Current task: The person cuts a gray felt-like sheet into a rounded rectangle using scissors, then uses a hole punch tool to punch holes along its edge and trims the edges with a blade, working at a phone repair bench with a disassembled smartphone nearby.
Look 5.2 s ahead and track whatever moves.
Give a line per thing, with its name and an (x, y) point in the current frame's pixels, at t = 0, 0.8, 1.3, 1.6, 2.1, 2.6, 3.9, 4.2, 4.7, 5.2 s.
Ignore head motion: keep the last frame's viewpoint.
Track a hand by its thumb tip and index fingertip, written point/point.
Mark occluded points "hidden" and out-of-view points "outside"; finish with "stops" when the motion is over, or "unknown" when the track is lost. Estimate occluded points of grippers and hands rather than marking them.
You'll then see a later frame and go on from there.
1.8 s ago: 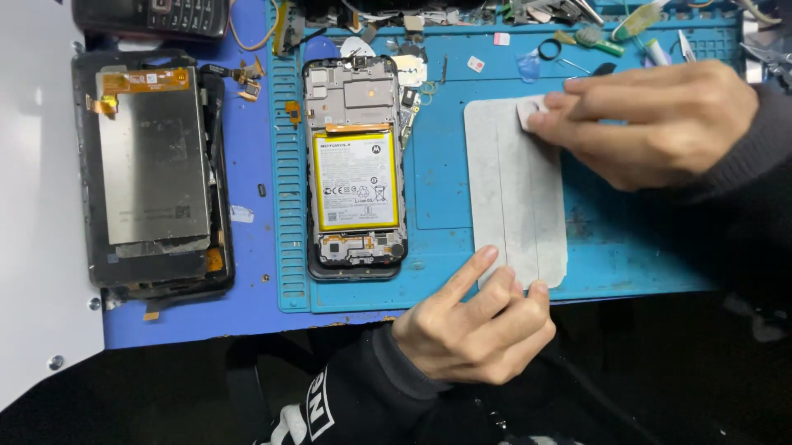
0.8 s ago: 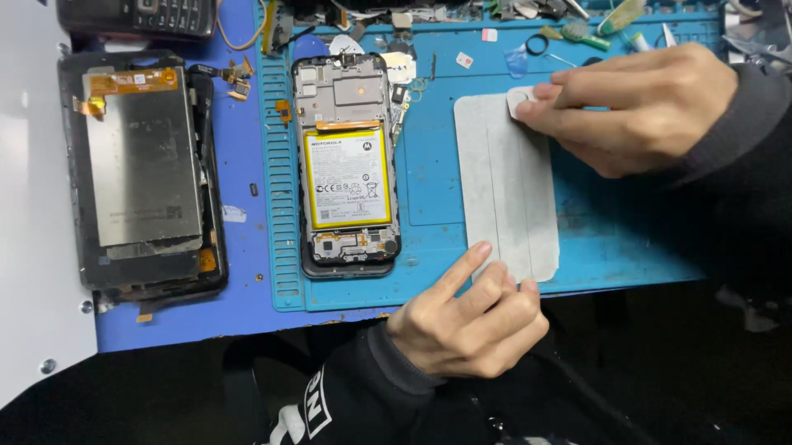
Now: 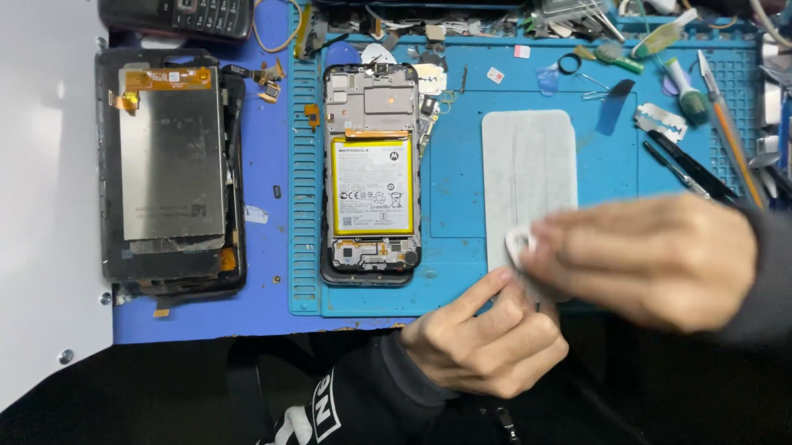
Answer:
white plastic camera-cutout piece: (522, 245) (521, 171) (503, 236) (500, 253) (502, 127) (503, 253) (499, 245) (494, 217) (505, 134) (499, 208)
left hand: (536, 311)/(527, 318) (534, 323)/(536, 318) (529, 318)/(526, 316) (534, 324)/(533, 317) (543, 332)/(532, 332) (536, 322)/(528, 326) (530, 315)/(525, 324) (528, 322)/(528, 322) (537, 329)/(531, 320) (536, 319)/(529, 315)
right hand: (575, 239)/(527, 223) (578, 218)/(530, 202) (565, 230)/(513, 209) (551, 241)/(507, 224) (555, 182)/(513, 165) (560, 243)/(511, 229) (549, 233)/(508, 223) (545, 215)/(498, 198) (549, 204)/(500, 174) (554, 216)/(502, 180)

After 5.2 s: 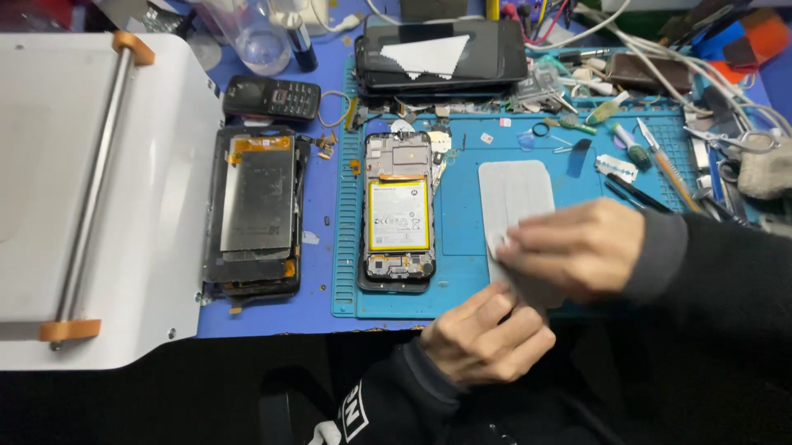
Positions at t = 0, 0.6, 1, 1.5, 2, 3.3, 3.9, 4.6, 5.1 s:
white plastic camera-cutout piece: (500, 245) (489, 247) (485, 217) (490, 198) (494, 278) (529, 239) (517, 310) (525, 310) (537, 321)
left hand: (536, 327)/(530, 324) (528, 343)/(545, 315) (526, 335)/(546, 318) (528, 343)/(547, 324) (529, 355)/(548, 331) (534, 362)/(542, 365) (528, 360)/(528, 365) (535, 357)/(534, 369) (532, 365)/(523, 388)
right hand: (543, 249)/(500, 223) (530, 250)/(498, 229) (522, 217)/(490, 205) (522, 210)/(491, 201) (531, 284)/(498, 266) (558, 287)/(528, 265) (548, 305)/(523, 283) (562, 296)/(540, 275) (573, 309)/(550, 291)

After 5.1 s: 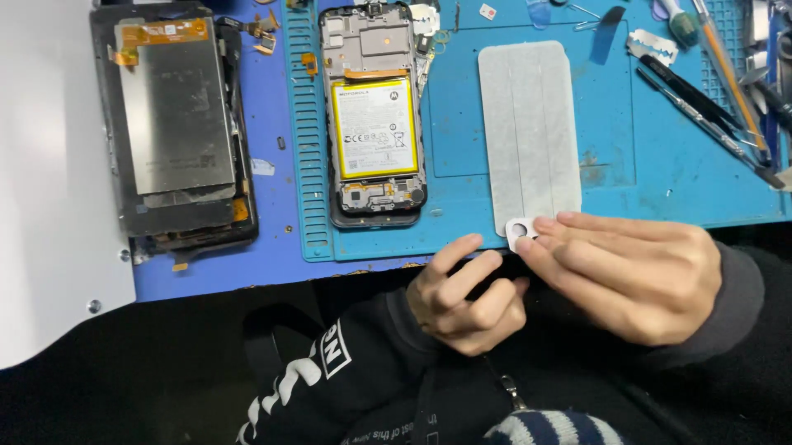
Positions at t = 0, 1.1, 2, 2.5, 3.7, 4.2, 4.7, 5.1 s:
white plastic camera-cutout piece: (523, 234) (551, 224) (576, 228) (616, 197) (572, 216) (634, 188) (536, 190) (538, 210)
left hand: (513, 279)/(501, 304) (519, 240)/(511, 210) (518, 241)/(514, 212) (532, 249)/(518, 225) (517, 250)/(511, 229) (525, 250)/(528, 219) (505, 263)/(512, 249) (502, 263)/(506, 257)
right hand: (569, 217)/(543, 197) (594, 238)/(569, 207) (609, 264)/(585, 234) (666, 202)/(653, 180) (596, 234)/(564, 219) (664, 224)/(624, 197) (581, 199)/(546, 172) (590, 219)/(552, 190)

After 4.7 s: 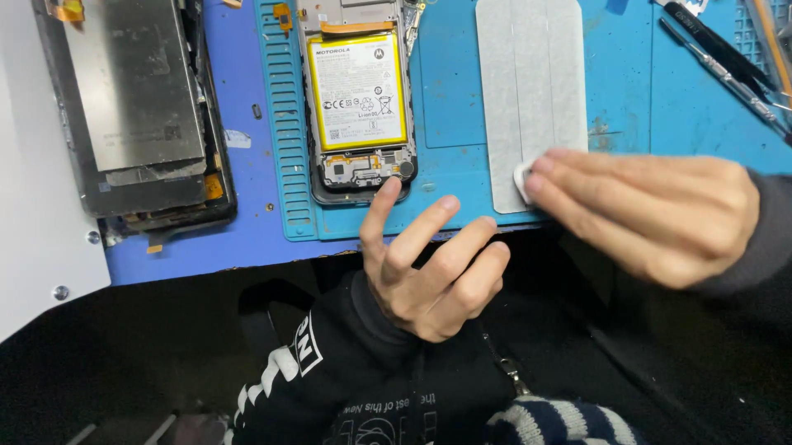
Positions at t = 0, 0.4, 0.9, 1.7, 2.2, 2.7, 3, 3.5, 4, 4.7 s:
white plastic camera-cutout piece: (528, 180) (529, 203) (547, 218) (562, 222) (562, 142) (538, 198) (518, 65) (492, 169) (485, 170) (487, 189)
left hand: (491, 261)/(499, 247) (488, 261)/(492, 255) (518, 258)/(529, 225) (512, 262)/(525, 254) (525, 255)/(534, 246) (518, 251)/(530, 241) (513, 255)/(518, 250) (512, 259)/(524, 248) (518, 262)/(527, 248) (516, 271)/(522, 261)
right hand: (579, 192)/(539, 160) (587, 215)/(546, 182) (582, 246)/(559, 210) (602, 238)/(582, 207) (594, 175)/(569, 145) (581, 203)/(544, 169) (551, 93)/(530, 55) (546, 168)/(497, 135) (531, 156)/(488, 123) (550, 192)/(498, 160)

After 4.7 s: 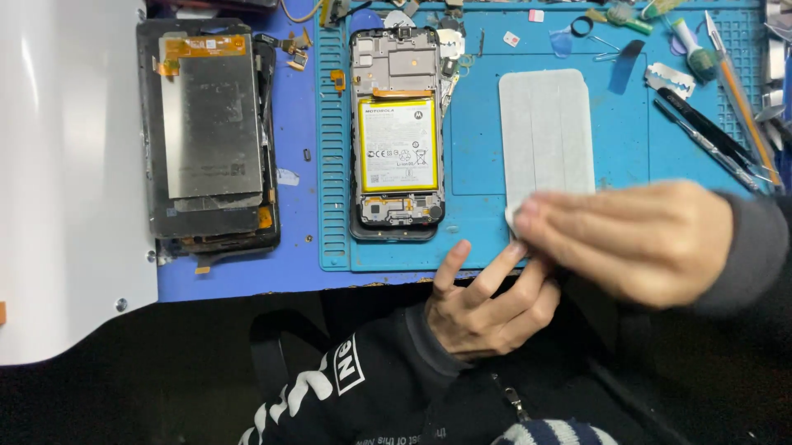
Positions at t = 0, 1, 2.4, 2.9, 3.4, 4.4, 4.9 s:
white plastic camera-cutout piece: (517, 219) (540, 93) (721, 175) (685, 165) stops
metal scalpel: (730, 82) (730, 82) (730, 82) (730, 82) (707, 21) (643, 171) (607, 254)
left hand: (541, 296)/(546, 286) (541, 286)/(546, 276) (629, 198)/(645, 119) (657, 168)/(680, 61) (594, 180)/(618, 76) (543, 214)/(571, 155) (515, 211)/(529, 204)
right hand: (571, 222)/(528, 195) (585, 165)/(549, 140) (777, 219)/(759, 174) outside (788, 28)/outside (726, 54)/(770, 51) (620, 207)/(604, 202)

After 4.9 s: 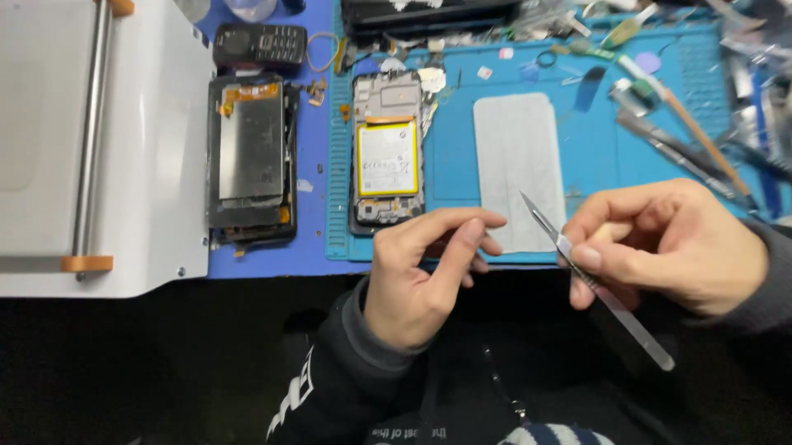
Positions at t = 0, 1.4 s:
metal scalpel: (595, 282) (617, 277)
left hand: (481, 229)/(494, 224) (428, 188)/(446, 198)
right hand: (596, 236)/(584, 233) (616, 302)/(599, 303)

